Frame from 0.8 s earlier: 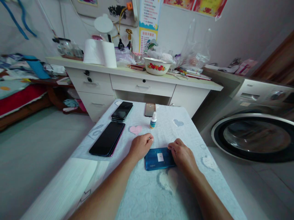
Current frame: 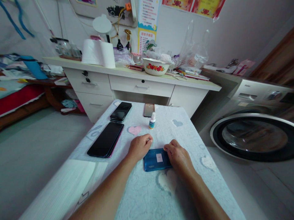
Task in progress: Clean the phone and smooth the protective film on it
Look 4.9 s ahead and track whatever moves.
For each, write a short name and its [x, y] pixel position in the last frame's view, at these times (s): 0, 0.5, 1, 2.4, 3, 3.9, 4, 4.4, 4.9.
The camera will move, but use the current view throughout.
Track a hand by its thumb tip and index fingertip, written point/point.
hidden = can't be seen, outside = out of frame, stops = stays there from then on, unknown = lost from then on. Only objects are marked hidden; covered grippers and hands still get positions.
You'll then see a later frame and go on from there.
left hand: [151, 140]/[152, 143] [151, 141]/[152, 143] [152, 141]/[152, 143] [147, 176]/[147, 154] [152, 175]/[150, 151] stops
right hand: [167, 149]/[164, 150] [175, 147]/[173, 150] [167, 148]/[164, 151] [181, 150]/[179, 152] [179, 145]/[176, 147] [180, 144]/[177, 147] [179, 144]/[176, 147] [172, 145]/[169, 148] [176, 144]/[174, 147]

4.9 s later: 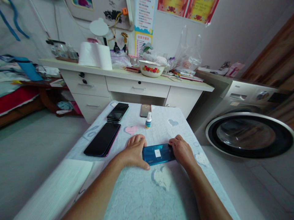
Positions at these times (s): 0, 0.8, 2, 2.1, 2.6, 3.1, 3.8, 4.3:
right hand: [171, 142]/[169, 145] [163, 144]/[160, 147] [176, 148]/[176, 149] [175, 148]/[174, 150] [168, 150]/[166, 152] [170, 144]/[168, 145] [163, 148]/[160, 150] [164, 158]/[162, 162]

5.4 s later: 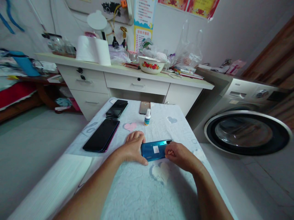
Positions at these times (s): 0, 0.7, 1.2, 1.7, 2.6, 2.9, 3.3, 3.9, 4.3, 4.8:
right hand: [170, 156]/[168, 158] [164, 145]/[162, 147] [164, 153]/[161, 156] [159, 145]/[156, 147] [160, 153]/[157, 156] [160, 146]/[158, 148] [154, 144]/[151, 146] [163, 140]/[160, 142] [163, 140]/[161, 142] [156, 141]/[153, 144]

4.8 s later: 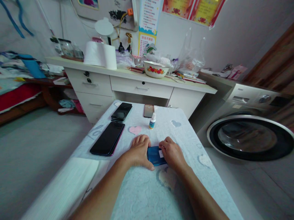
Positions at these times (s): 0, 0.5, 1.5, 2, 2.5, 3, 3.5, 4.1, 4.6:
blue smartphone with white sticker: [159, 155] [163, 155] [163, 155] [156, 156] [162, 155] [154, 157] [163, 155] [153, 157] [153, 157]
left hand: [153, 170]/[150, 148] [150, 172]/[148, 149] [148, 169]/[148, 149] [148, 169]/[148, 149] [148, 169]/[148, 149] [149, 167]/[148, 147] [148, 168]/[145, 144] stops
right hand: [162, 146]/[160, 148] [169, 145]/[166, 146] [169, 145]/[165, 147] [159, 150]/[155, 152] [166, 146]/[164, 148] [155, 147]/[152, 149] [167, 144]/[164, 147] [152, 148]/[149, 150] [153, 147]/[150, 149]

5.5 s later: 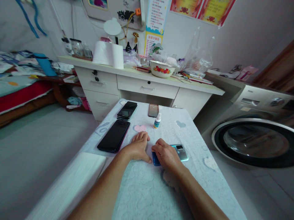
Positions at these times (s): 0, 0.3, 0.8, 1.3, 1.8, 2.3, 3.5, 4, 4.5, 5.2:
blue smartphone with white sticker: [175, 151] [172, 151] [172, 150] [159, 156] [159, 157] [161, 156] [172, 151] stops
right hand: [155, 149]/[152, 152] [157, 157]/[153, 160] [158, 158]/[153, 161] [161, 146]/[158, 147] [160, 148]/[157, 149] [164, 148]/[161, 149] [159, 161]/[157, 164] [163, 159]/[160, 161] [160, 164]/[156, 168] [165, 165]/[162, 168]

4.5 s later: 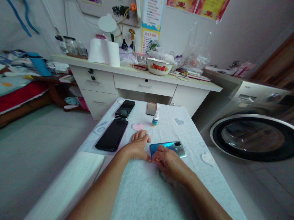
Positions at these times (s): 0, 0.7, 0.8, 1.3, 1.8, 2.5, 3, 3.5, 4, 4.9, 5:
right hand: [158, 161]/[154, 165] [162, 162]/[160, 165] [159, 162]/[156, 165] [165, 161]/[163, 163] [160, 162]/[155, 164] [163, 163]/[159, 164] [160, 163]/[156, 163] [161, 161]/[160, 162] [166, 155]/[165, 157] [174, 157]/[168, 158] [177, 155]/[172, 156]

